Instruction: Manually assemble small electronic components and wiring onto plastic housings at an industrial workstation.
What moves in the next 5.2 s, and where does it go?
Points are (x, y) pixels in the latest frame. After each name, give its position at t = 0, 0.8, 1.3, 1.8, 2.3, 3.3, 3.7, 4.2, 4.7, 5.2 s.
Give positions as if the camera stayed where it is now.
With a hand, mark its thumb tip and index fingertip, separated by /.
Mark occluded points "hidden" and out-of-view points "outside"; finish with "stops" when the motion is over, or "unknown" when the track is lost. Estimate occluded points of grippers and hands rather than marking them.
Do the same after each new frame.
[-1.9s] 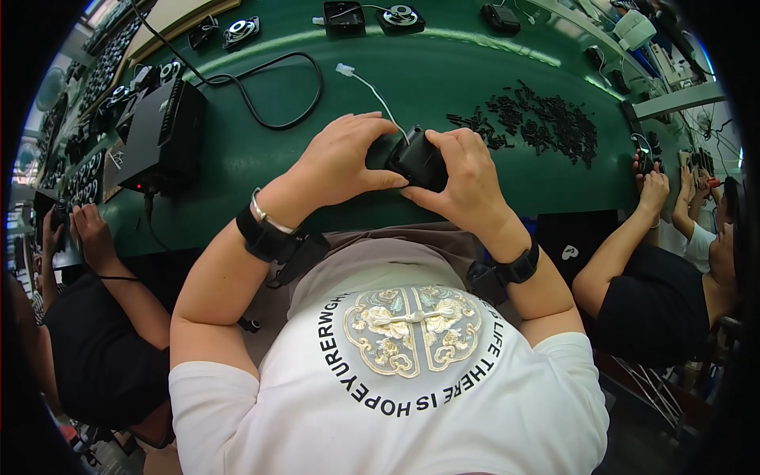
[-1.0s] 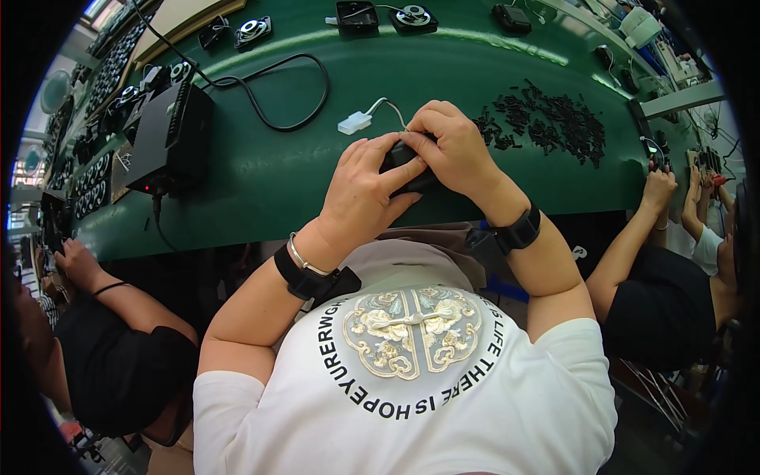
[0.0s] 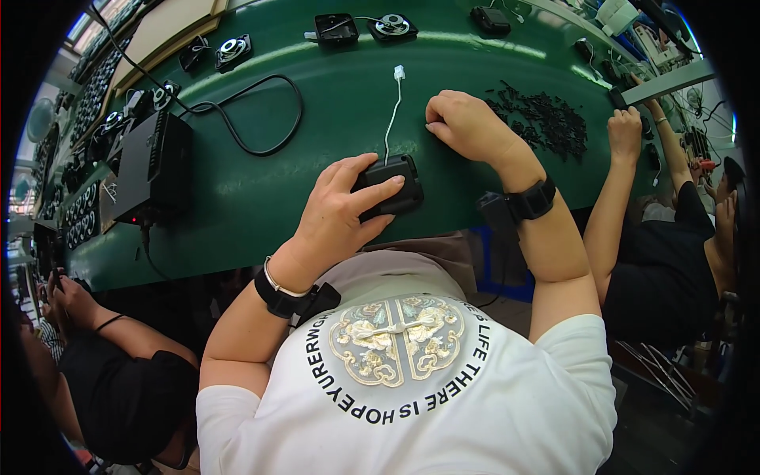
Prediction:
right hand: (430, 126)/(433, 116) (416, 156)/(411, 149) (441, 123)/(443, 117) (439, 152)/(440, 146) (418, 200)/(425, 191) (428, 168)/(432, 162) (390, 216)/(394, 207) (400, 185)/(413, 169) (451, 86)/(459, 83) (387, 160)/(385, 154)

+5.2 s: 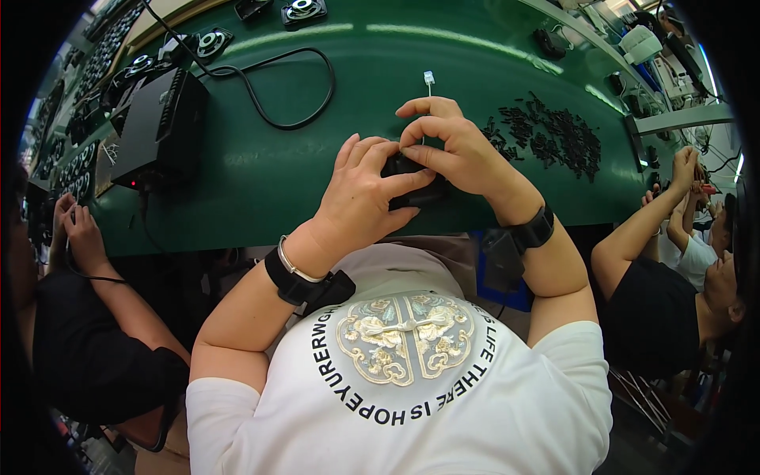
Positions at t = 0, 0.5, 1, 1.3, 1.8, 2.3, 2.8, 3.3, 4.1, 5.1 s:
black speaker housing with white wire: (416, 178) (410, 179) (397, 177) (410, 66) outside (487, 9) (494, 14) stops
black plastic housing cover with white wire: (178, 50) (178, 50) (178, 50) (178, 50) (178, 50) (178, 50) (178, 50) (178, 50) (228, 40) (264, 112)
round silver speaker driver on black base: (211, 44) (211, 44) (211, 44) (211, 44) (211, 44) (211, 44) (211, 44) (170, 58) (181, 68) (274, 138)
left hand: (406, 209)/(428, 179) (401, 211)/(422, 181) (387, 210)/(415, 176) (403, 99)/(422, 59) (478, 14)/outside outside (254, 166)/(257, 141) (244, 240)/(247, 235) (215, 61)/(197, 31) (234, 90)/(239, 63)
right hand: (410, 153)/(409, 147) (399, 156)/(396, 146) (444, 141)/(442, 115) (521, 174)/(527, 170) (543, 243)/(547, 244) (534, 203)/(538, 204) (271, 48)/(276, 24) (212, 62)/(228, 25) (239, 68)/(268, 17) (318, 134)/(335, 65)

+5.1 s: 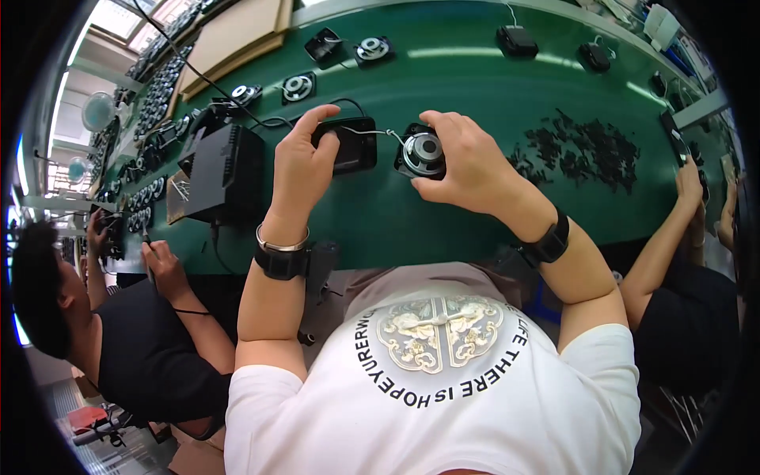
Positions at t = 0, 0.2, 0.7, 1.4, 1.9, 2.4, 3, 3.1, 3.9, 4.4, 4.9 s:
black plastic housing cover with white wire: (348, 145) (381, 163) (412, 184) (449, 184) (451, 204) (454, 207) (430, 191) (426, 198) (437, 211) (442, 211) (446, 212)
round silver speaker driver on black base: (423, 152) (443, 196) (434, 210) (432, 216) hidden hidden hidden hidden hidden hidden hidden
left hand: (330, 120)/(331, 97) (368, 170)/(376, 141) (374, 180)/(378, 137) (414, 166)/(419, 149) (402, 165)/(404, 145) (418, 211)/(403, 154) (438, 221)/(444, 198) (438, 222)/(441, 197) (433, 234)/(452, 196) (439, 239)/(459, 200) (441, 240)/(460, 199)
right hand: (414, 162)/(422, 101) (442, 220)/(444, 161) (436, 216)/(431, 135) (443, 226)/(433, 156) (450, 237)/(442, 178) (458, 237)/(443, 179) (420, 217)/(445, 168) (423, 223)/(449, 169) (497, 157)/(503, 160) (454, 173)/(457, 176) (479, 160)/(484, 161)

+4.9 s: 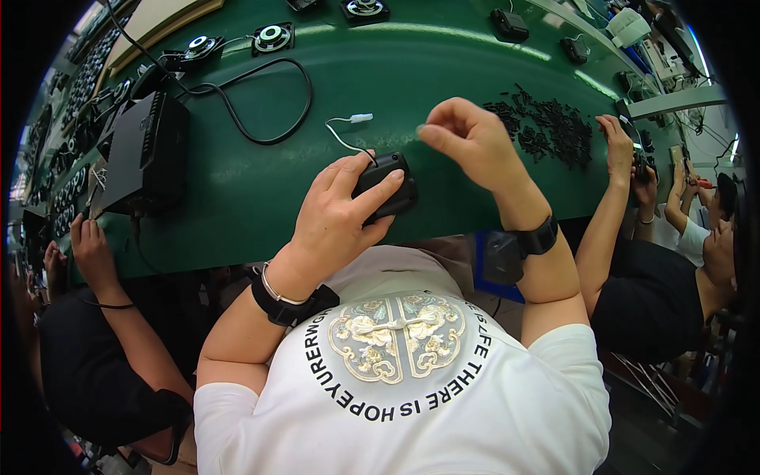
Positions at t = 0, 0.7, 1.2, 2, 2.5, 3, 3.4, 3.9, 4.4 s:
right hand: (422, 131)/(427, 132) (449, 153)/(450, 146) (419, 199)/(418, 192) (446, 153)/(445, 145) (388, 211)/(388, 206) (469, 153)/(473, 146) (463, 146)/(464, 141) (371, 164)/(368, 158) (431, 151)/(427, 140)

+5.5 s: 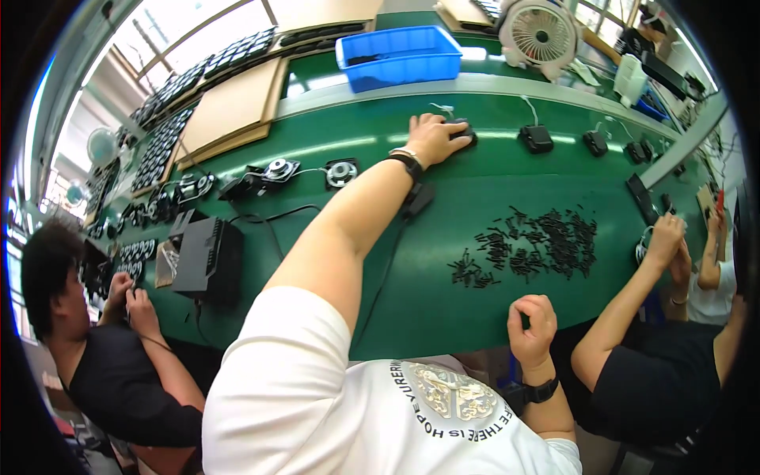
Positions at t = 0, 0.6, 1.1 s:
left hand: (462, 146)/(462, 127) (459, 143)/(465, 136) (260, 163)/(242, 158)
right hand: (513, 307)/(516, 308) (518, 291)/(521, 289) (405, 213)/(405, 209)

